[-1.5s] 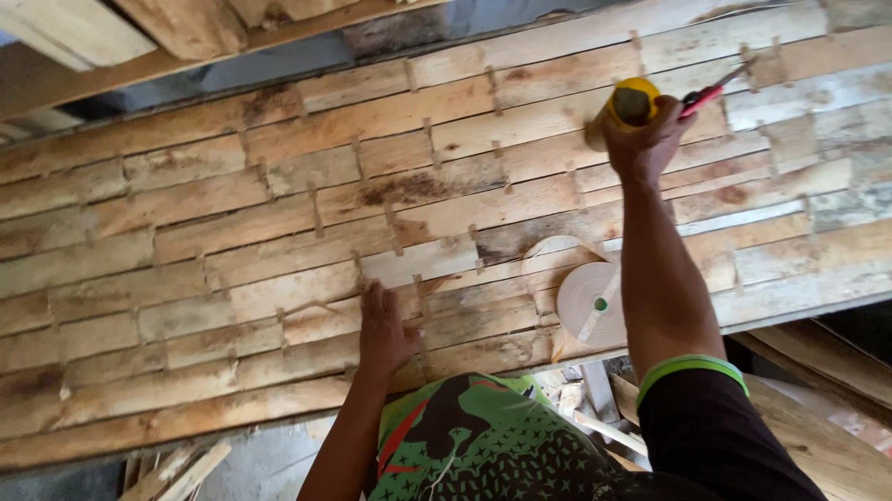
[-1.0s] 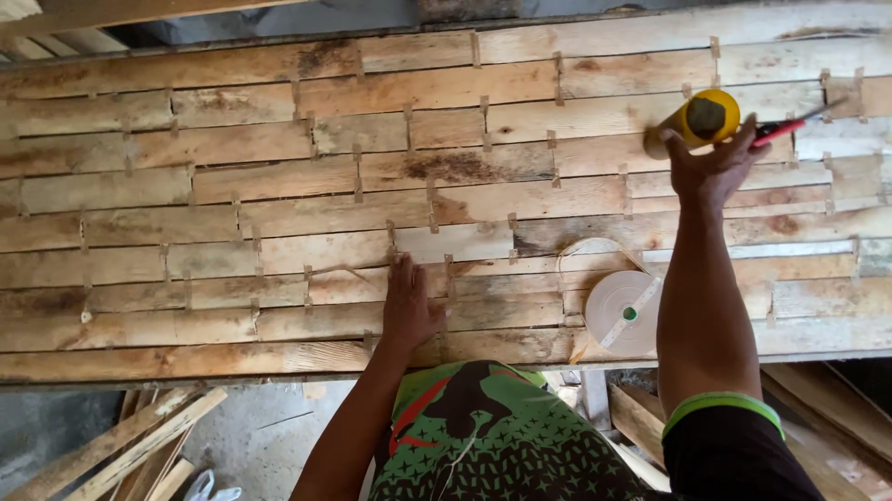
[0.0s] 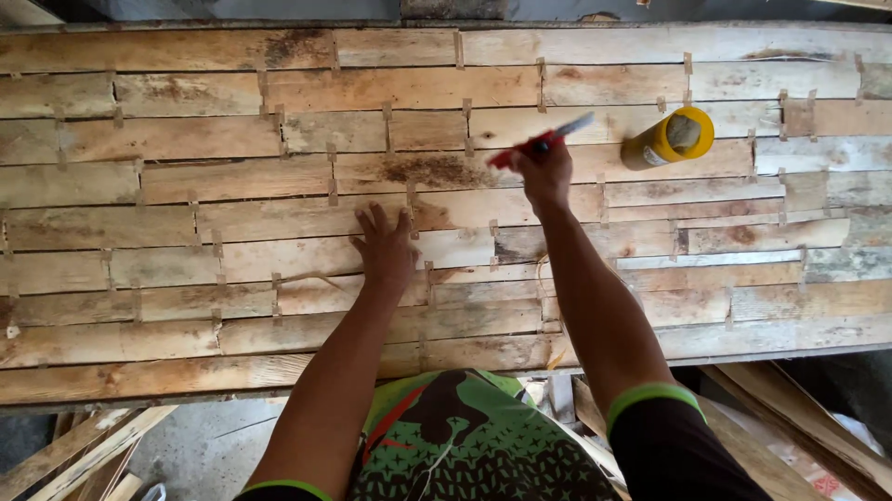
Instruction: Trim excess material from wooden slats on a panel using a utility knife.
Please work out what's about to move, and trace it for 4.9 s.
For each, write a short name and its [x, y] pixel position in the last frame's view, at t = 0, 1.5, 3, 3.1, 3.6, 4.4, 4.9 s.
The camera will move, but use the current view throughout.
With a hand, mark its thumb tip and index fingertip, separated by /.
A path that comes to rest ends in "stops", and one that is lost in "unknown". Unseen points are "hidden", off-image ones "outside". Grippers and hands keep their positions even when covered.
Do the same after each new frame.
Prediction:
red utility knife: [539, 143] [516, 100] [565, 108] [579, 105] [564, 117] [589, 104] [594, 51]
right hand: [515, 154]/[531, 143] [498, 117]/[506, 108] [554, 126]/[561, 113] [558, 122]/[565, 112] [555, 130]/[566, 114] [568, 121]/[571, 111] [575, 58]/[590, 47]

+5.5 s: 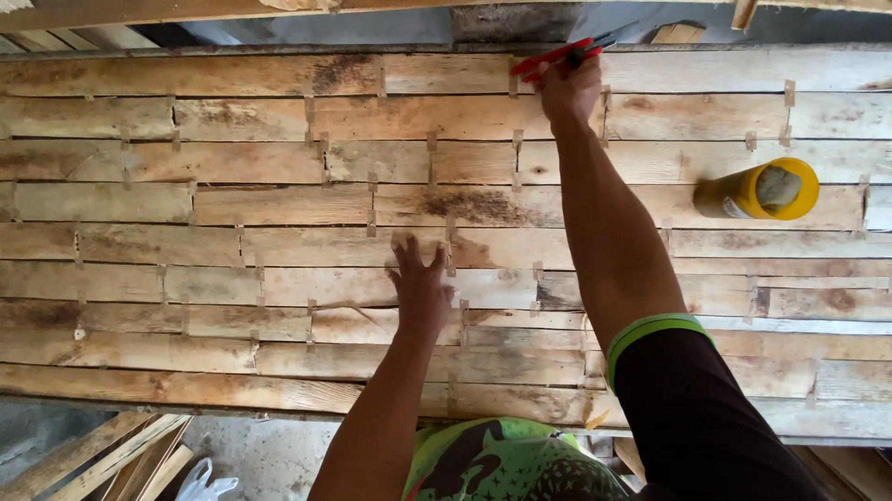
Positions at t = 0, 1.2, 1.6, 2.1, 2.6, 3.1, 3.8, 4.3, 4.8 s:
red utility knife: [569, 54] [567, 97] [574, 105] [532, 105] [458, 99] [471, 101] [469, 122] [467, 136] [460, 161]
left hand: [455, 290]/[442, 245] [445, 291]/[433, 247] [444, 288]/[428, 244] [442, 290]/[423, 248] [437, 288]/[419, 245] [436, 307]/[422, 253] [394, 345]/[377, 282] [389, 353]/[379, 291] [386, 354]/[385, 296]
right hand: [543, 64]/[564, 54] [534, 116]/[554, 104] [541, 127]/[555, 117] [502, 128]/[521, 115] [438, 117]/[456, 99] [451, 114]/[465, 98] [446, 135]/[464, 124] [444, 151]/[464, 135] [445, 177]/[458, 162]

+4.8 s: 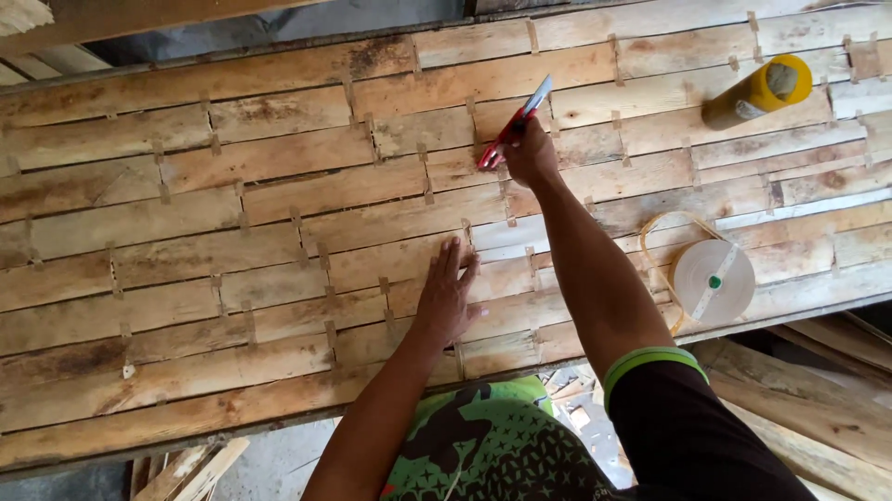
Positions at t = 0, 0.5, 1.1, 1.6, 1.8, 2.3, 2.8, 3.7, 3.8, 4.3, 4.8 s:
red utility knife: [516, 125] [545, 139] [544, 157] [546, 171] [544, 180] [544, 187] [533, 202] [568, 229] [549, 238] [577, 252] [573, 254]
left hand: [484, 313]/[477, 255] [482, 315]/[473, 254] [480, 318]/[473, 257] [474, 318]/[464, 257] [472, 319]/[465, 258] [473, 317]/[467, 260] [468, 345]/[467, 309] [474, 372]/[468, 317] [476, 375]/[470, 317] [471, 365]/[468, 316] [470, 364]/[473, 329]
right hand: [503, 143]/[514, 127] [521, 159]/[534, 145] [523, 170]/[535, 159] [523, 182]/[536, 172] [521, 195]/[534, 182] [525, 201]/[540, 190] [530, 209]/[543, 199] [555, 242]/[565, 233] [546, 258]/[552, 242] [559, 263]/[572, 252] [554, 270]/[565, 258]

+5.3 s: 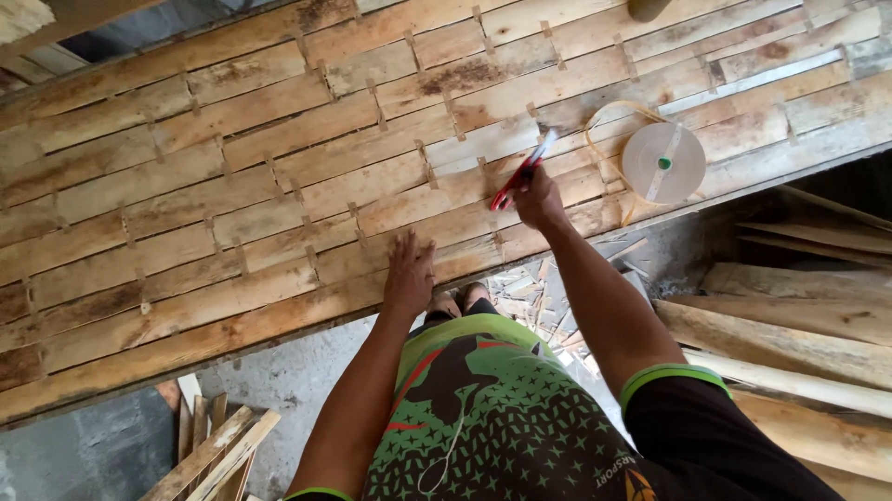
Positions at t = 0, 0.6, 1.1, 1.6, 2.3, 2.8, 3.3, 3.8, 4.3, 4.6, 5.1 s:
red utility knife: [523, 171] [519, 178] [497, 189] [548, 211] [519, 207] [529, 211] [525, 216] [539, 227] [550, 227] [538, 221] [503, 216]
left hand: [434, 278]/[433, 242] [435, 280]/[424, 239] [424, 287]/[420, 250] [423, 306]/[427, 260] [425, 305]/[429, 258] [423, 307]/[428, 257] [423, 308]/[429, 257] [418, 307]/[427, 256] [418, 308]/[427, 258] [415, 313]/[427, 261] [416, 314]/[409, 258]
right hand: [516, 184]/[525, 171] [535, 174]/[530, 174] [495, 200]/[497, 192] [531, 217]/[539, 210] [505, 218]/[514, 211] [511, 219]/[527, 212] [507, 232]/[518, 221] [521, 235]/[538, 228] [539, 227]/[530, 234] [526, 225]/[539, 220] [480, 228]/[496, 217]

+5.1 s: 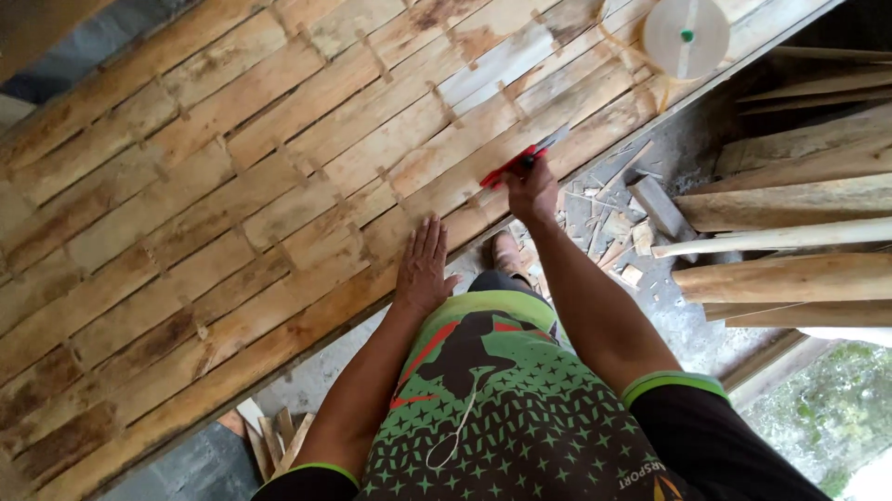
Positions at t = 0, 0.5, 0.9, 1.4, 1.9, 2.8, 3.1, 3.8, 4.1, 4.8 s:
red utility knife: [524, 159] [533, 148] [557, 150] [541, 161] [558, 148] [494, 179] [456, 193] [432, 202] [449, 182] [426, 157]
left hand: [461, 278]/[442, 224] [457, 291]/[433, 238] [453, 290]/[440, 249] [457, 287]/[437, 249] [462, 291]/[433, 250] [445, 303]/[431, 259] [443, 307]/[422, 260] [440, 310]/[419, 263] [434, 306]/[418, 267] [388, 286]/[372, 246]
right hand: [504, 176]/[517, 162] [521, 159]/[535, 147] [537, 165]/[550, 148] [531, 185]/[541, 170] [541, 165]/[548, 153] [479, 203]/[487, 189] [443, 210]/[450, 196] [429, 226]/[432, 204] [435, 203]/[439, 190] [408, 177]/[414, 164]

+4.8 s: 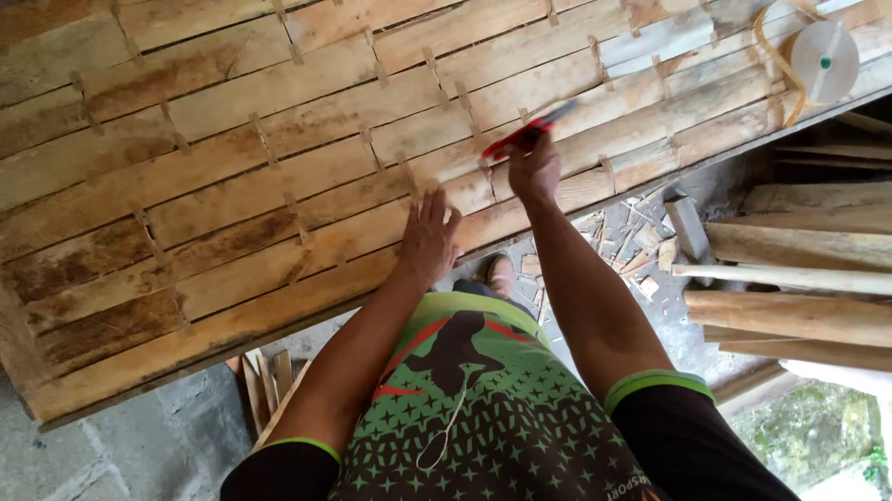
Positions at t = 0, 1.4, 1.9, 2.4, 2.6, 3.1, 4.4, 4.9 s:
red utility knife: [528, 132] [493, 118] [506, 105] [500, 110] [503, 111] [495, 109] [504, 117] [509, 122]
left hand: [458, 252]/[454, 208] [448, 227]/[459, 190] [444, 247]/[460, 190] [447, 223]/[459, 191] stops
right hand: [503, 148]/[513, 136] [482, 137]/[495, 120] [489, 117]/[501, 108] [485, 132]/[500, 115] [488, 132]/[502, 116] [488, 123]/[499, 109] [494, 140]/[505, 121] [502, 133]/[514, 120]

